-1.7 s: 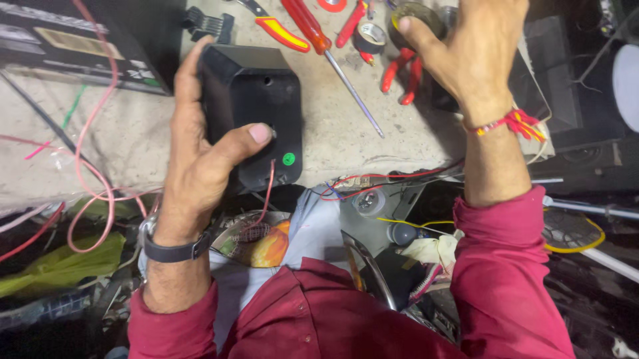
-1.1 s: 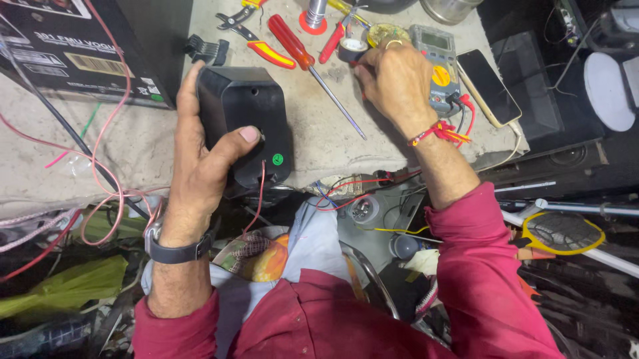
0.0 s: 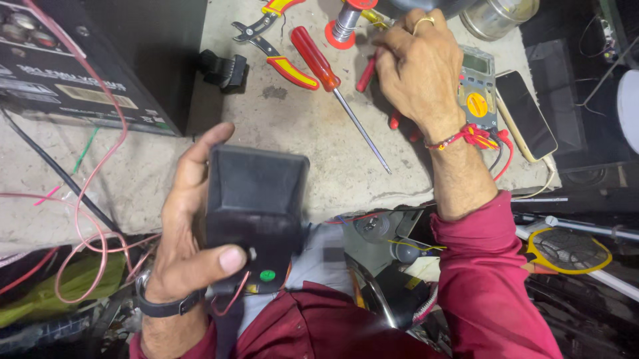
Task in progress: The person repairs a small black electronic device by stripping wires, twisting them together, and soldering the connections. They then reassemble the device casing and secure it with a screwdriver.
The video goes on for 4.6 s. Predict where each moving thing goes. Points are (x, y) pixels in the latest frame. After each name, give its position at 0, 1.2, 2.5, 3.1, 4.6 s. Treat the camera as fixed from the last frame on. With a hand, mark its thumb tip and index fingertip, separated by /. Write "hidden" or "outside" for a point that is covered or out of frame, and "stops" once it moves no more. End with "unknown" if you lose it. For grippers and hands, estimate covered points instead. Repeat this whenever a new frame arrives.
small black speaker casing: (256, 214) (300, 288) (266, 281) (266, 127) (271, 131)
left hand: (243, 247)/(228, 125) (300, 328)/(286, 228) (275, 311)/(222, 224) (264, 118)/(209, 73) (259, 120)/(201, 79)
right hand: (387, 53)/(380, 46) (261, 70)/(265, 42) (210, 126)/(218, 121) (337, 94)/(344, 92) (364, 160)/(367, 141)

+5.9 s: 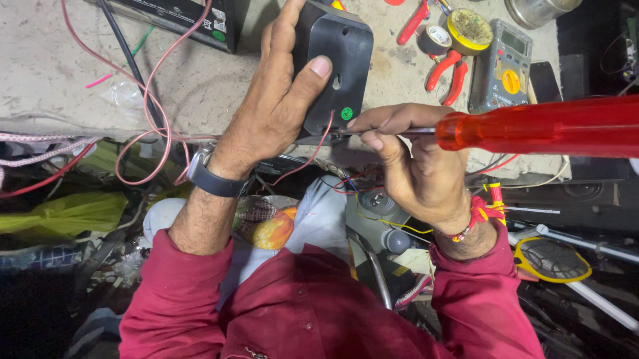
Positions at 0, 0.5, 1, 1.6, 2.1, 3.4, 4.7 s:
small black speaker casing: (334, 72) (333, 73) (334, 72) (317, 101) (325, 81) (312, 64) (313, 66)
red-handled screwdriver: (469, 131) (452, 148) (416, 71) (370, 66) (395, 69) (362, 57) (372, 60)
left hand: (324, 65)/outside (319, 64)/(291, 1) (312, 50)/(301, 16) (341, 119)/(337, 96) (340, 113)/(334, 110) (327, 105)/(334, 104) (327, 111)/(333, 110)
right hand: (373, 130)/(388, 122) (340, 135)/(359, 119) (347, 111)/(355, 99) (338, 91)/(368, 78) (411, 97)/(449, 69) (399, 66)/(443, 28) (417, 47)/(456, 8)

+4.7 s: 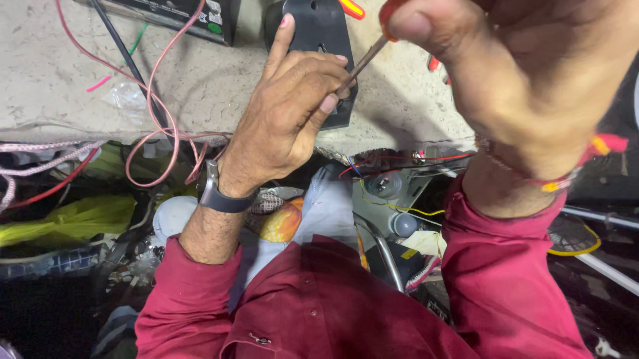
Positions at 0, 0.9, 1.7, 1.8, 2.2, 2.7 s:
small black speaker casing: (318, 52) (329, 61) (327, 82) (332, 84) (320, 90) (322, 84)
red-handled screwdriver: (381, 42) hidden (392, 9) (392, 5) (412, 31) (412, 31)
left hand: (334, 98)/(340, 96) (355, 104)/(316, 33) (292, 127)/(342, 37) (296, 131)/(348, 50) (311, 122)/(359, 69) (304, 124)/(350, 52)

